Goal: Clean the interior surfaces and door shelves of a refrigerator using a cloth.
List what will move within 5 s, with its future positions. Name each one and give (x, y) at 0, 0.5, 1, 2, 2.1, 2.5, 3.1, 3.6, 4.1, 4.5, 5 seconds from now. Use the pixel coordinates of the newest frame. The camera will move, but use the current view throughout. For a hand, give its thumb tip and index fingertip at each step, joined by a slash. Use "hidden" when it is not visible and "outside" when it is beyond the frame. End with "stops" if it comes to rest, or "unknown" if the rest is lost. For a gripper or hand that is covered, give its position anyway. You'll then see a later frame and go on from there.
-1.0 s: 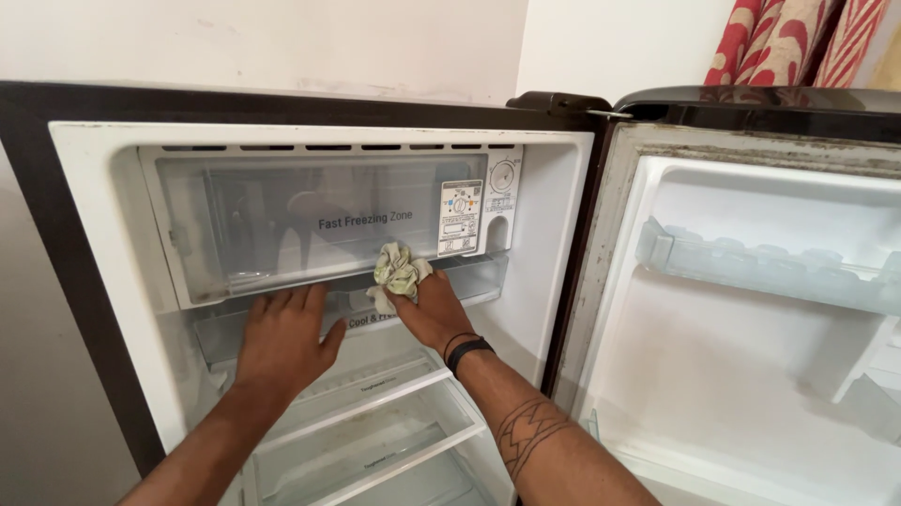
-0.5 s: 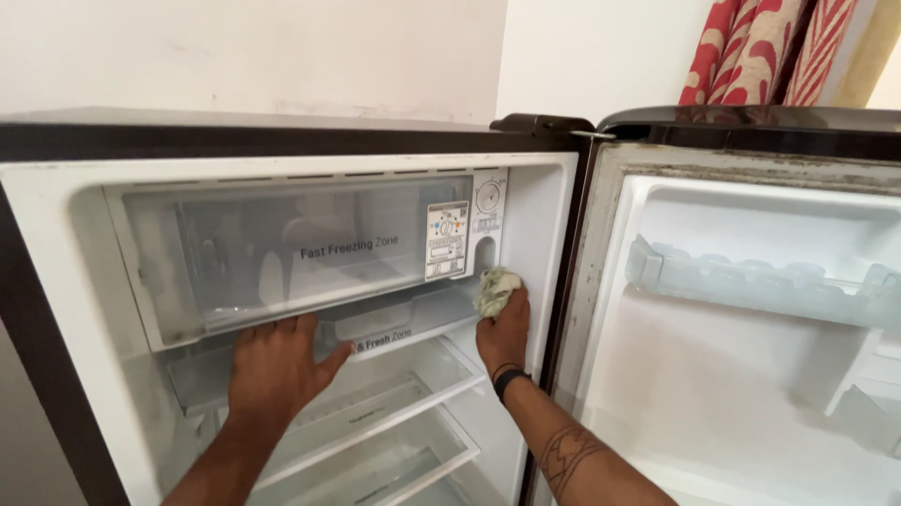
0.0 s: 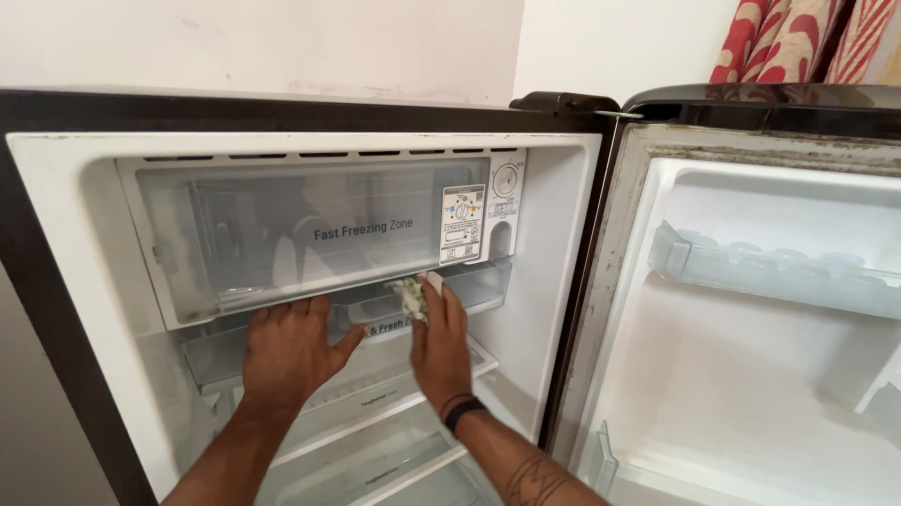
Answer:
crumpled pale green cloth: (415, 295) (437, 303) (439, 332) (431, 375) (411, 385) (420, 372) (398, 388) (396, 303) (344, 322) (350, 313) (328, 313)
left hand: (363, 329)/(317, 304) (365, 328)/(315, 305) (367, 329)/(320, 307) (368, 327)/(323, 308) (367, 328)/(321, 306) (367, 331)/(321, 306) (367, 332)/(321, 314) (374, 354)/(337, 295) (348, 348)/(327, 300) (346, 331)/(324, 295) (291, 316)/(319, 285)
right hand: (418, 319)/(427, 276) (439, 327)/(451, 290) (452, 351)/(456, 310) (428, 382)/(425, 370) (411, 388)/(410, 374) (421, 377)/(401, 366) (399, 390)/(387, 382) (406, 302)/(419, 280) (340, 339)/(336, 302) (378, 333)/(380, 299) (379, 358)/(382, 299)

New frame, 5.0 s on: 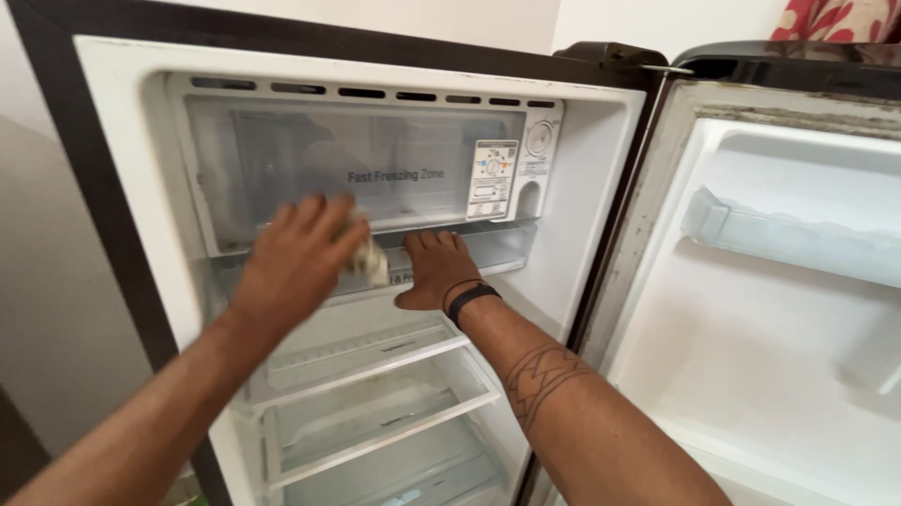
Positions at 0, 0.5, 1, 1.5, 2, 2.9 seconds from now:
crumpled pale green cloth: (360, 253) (348, 200) (304, 216) (317, 223) (366, 214) (386, 235)
left hand: (326, 254)/(353, 226) (309, 216)/(353, 180) (274, 246)/(300, 200) (297, 255)/(321, 183) (337, 246)/(351, 213) (329, 263)/(323, 242)
right hand: (403, 303)/(408, 248) (400, 306)/(406, 246) (399, 305)/(405, 252) (386, 309)/(406, 252) (363, 303)/(407, 247) (372, 241)/(376, 247)

